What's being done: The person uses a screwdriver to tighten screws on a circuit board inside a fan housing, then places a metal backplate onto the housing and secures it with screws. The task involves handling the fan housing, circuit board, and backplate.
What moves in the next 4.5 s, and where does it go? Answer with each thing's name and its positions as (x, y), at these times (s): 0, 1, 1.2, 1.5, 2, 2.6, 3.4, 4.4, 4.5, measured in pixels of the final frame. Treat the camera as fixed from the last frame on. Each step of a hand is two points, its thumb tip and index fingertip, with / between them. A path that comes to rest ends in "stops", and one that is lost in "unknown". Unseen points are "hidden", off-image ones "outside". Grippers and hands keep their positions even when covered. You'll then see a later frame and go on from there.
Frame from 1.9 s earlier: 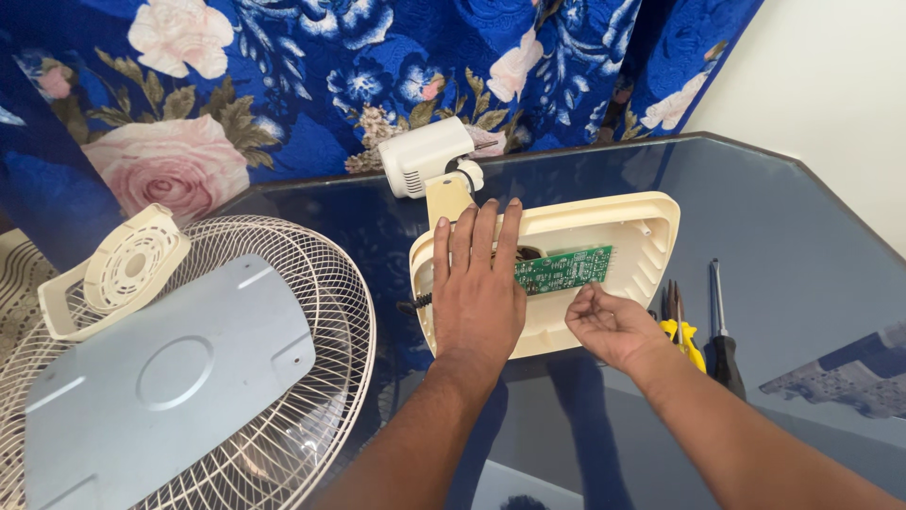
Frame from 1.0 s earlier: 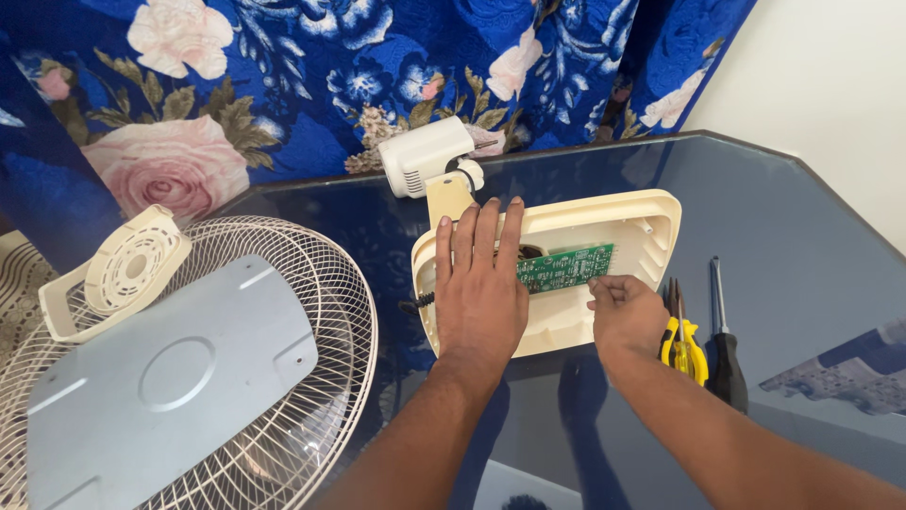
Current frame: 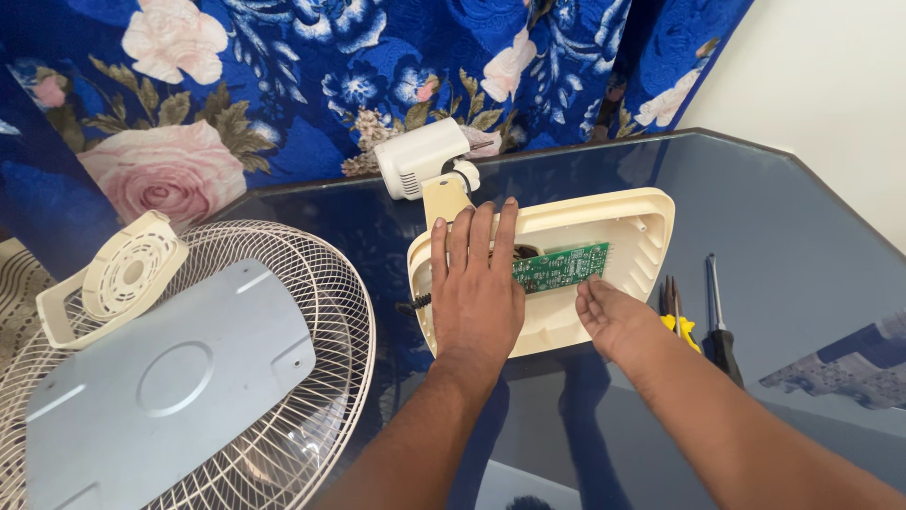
red-handled screwdriver: hidden hidden hidden hidden hidden hidden (416, 413) (507, 431) (546, 406)
left hand: (506, 283)/(509, 204) (507, 282)/(510, 202) (504, 281)/(509, 203) (505, 282)/(507, 203) (508, 282)/(511, 202) (512, 283)/(512, 204) (469, 441)/(456, 392) (513, 466)/(490, 449) (543, 439)/(520, 431)
right hand: (592, 278)/(587, 280) (595, 281)/(588, 279) (596, 281)/(587, 282) (589, 302)/(598, 295) (592, 281)/(598, 285) (598, 283)/(592, 280) (523, 369)/(515, 377) (507, 415)/(500, 427) (545, 397)/(536, 407)

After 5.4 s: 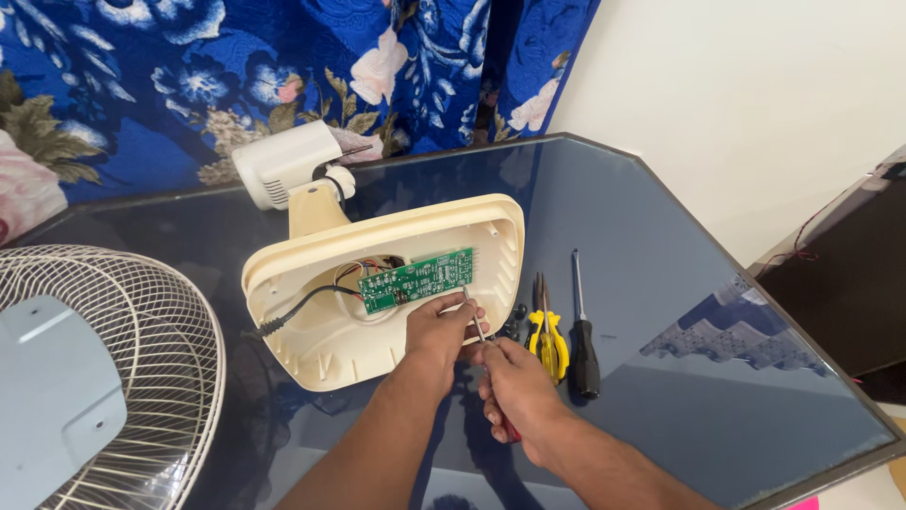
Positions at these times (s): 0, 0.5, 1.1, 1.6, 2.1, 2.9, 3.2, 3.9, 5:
right hand: (487, 351)/(473, 365) (482, 348)/(477, 367) (490, 366)/(493, 336) (503, 347)/(483, 341) (511, 348)/(483, 352) (497, 352)/(501, 338) (510, 349)/(502, 370) (494, 363)/(501, 333) (509, 345)/(497, 365)

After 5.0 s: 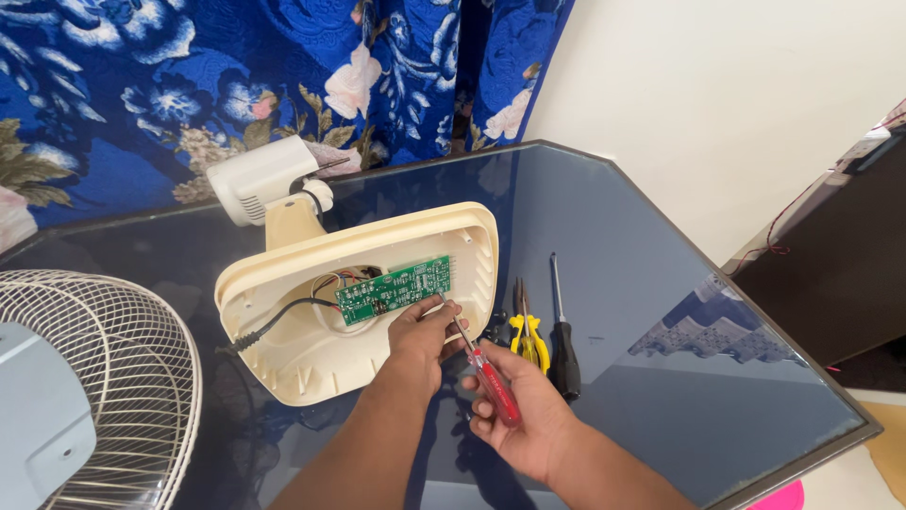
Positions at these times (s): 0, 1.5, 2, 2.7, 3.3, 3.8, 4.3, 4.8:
red-handled screwdriver: (476, 357) (477, 355) (479, 346) (483, 347) (483, 353) (487, 345) (487, 353) (475, 339)
right hand: (491, 349)/(480, 369) (492, 349)/(481, 369) (474, 350)/(475, 328) (493, 335)/(483, 349) (477, 362)/(476, 333) (473, 339)/(470, 321) (486, 330)/(469, 332) (475, 353)/(472, 319)

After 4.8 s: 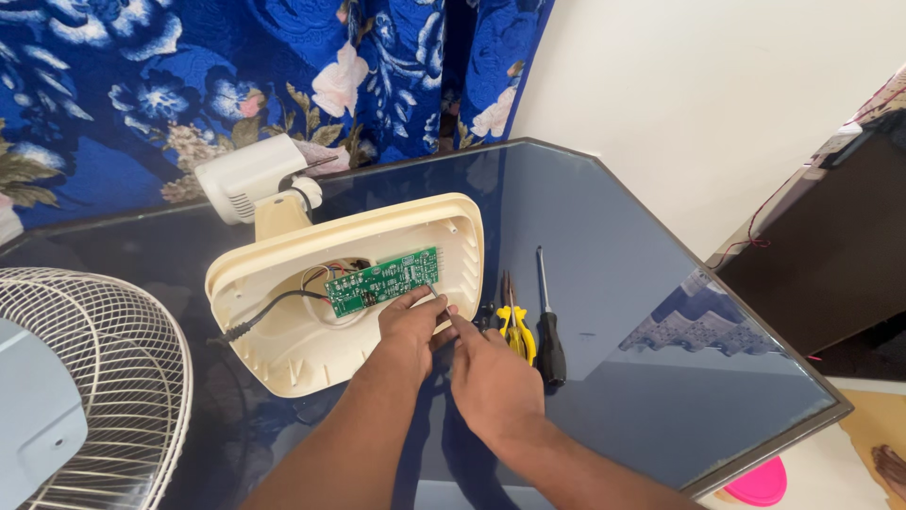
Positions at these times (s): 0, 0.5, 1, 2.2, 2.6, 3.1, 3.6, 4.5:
red-handled screwdriver: (460, 333) (458, 332) (457, 332) (285, 490) (258, 490) (254, 457) (251, 461) (245, 468)
small metal screw: hidden hidden hidden (311, 446) (324, 438) (328, 431) (355, 383) (399, 304)
left hand: (444, 299)/(434, 288) (448, 301)/(434, 291) (445, 302)/(432, 291) (294, 431)/(297, 430) (276, 442)/(273, 450) (282, 429)/(267, 422) (294, 358)/(270, 351) (357, 320)/(344, 318)
right hand: (461, 347)/(457, 314) (458, 343)/(455, 313) (458, 340)/(452, 315) (311, 475)/(328, 436) (324, 451)/(328, 426) (326, 437)/(334, 435) (391, 377)/(392, 375) (397, 309)/(404, 305)

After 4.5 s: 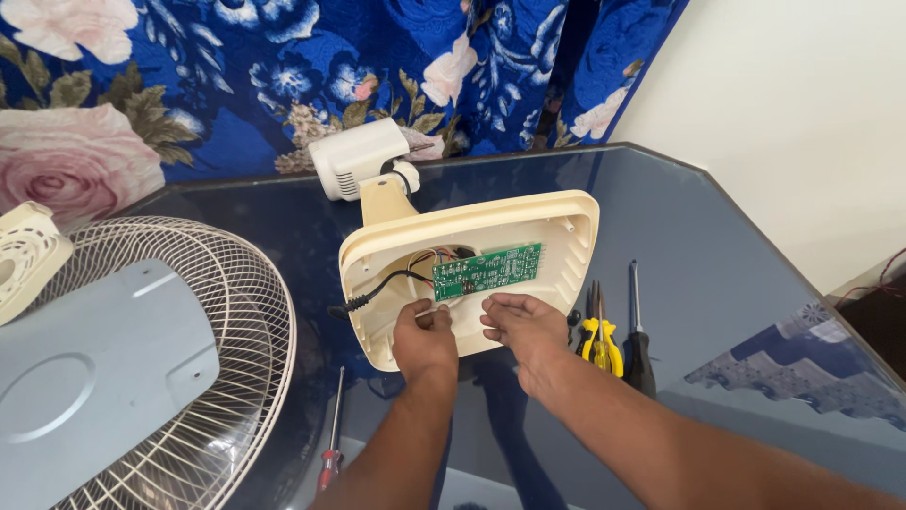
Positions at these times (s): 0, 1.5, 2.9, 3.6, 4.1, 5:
small metal screw: (487, 300) (481, 291) (473, 293) stops
right hand: (485, 305)/(491, 302) (481, 294)/(486, 292) stops

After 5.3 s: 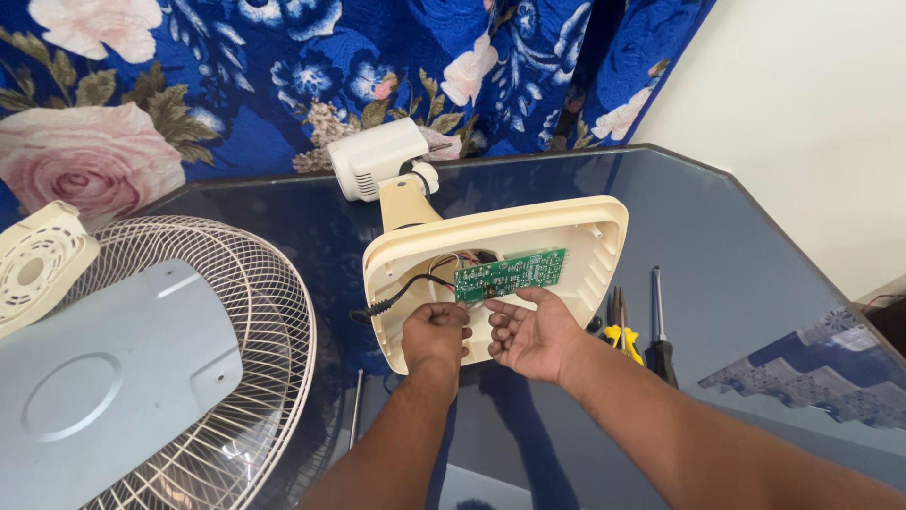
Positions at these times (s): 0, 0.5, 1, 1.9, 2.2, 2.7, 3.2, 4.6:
red-handled screwdriver: (353, 432) (355, 442) (361, 447) (531, 389) (534, 372) stops
left hand: (465, 307)/(461, 312) (402, 389)/(393, 384) (366, 447)/(347, 443) (516, 331)/(518, 337) (503, 315)/(505, 313) (502, 308)/(501, 303) stops
right hand: (517, 292)/(489, 305) (474, 352)/(465, 373) (406, 404)/(396, 441) (536, 393)/(522, 401) (536, 378)/(518, 384) (528, 368)/(518, 379) (528, 369)/(528, 377) (528, 373)/(529, 354)

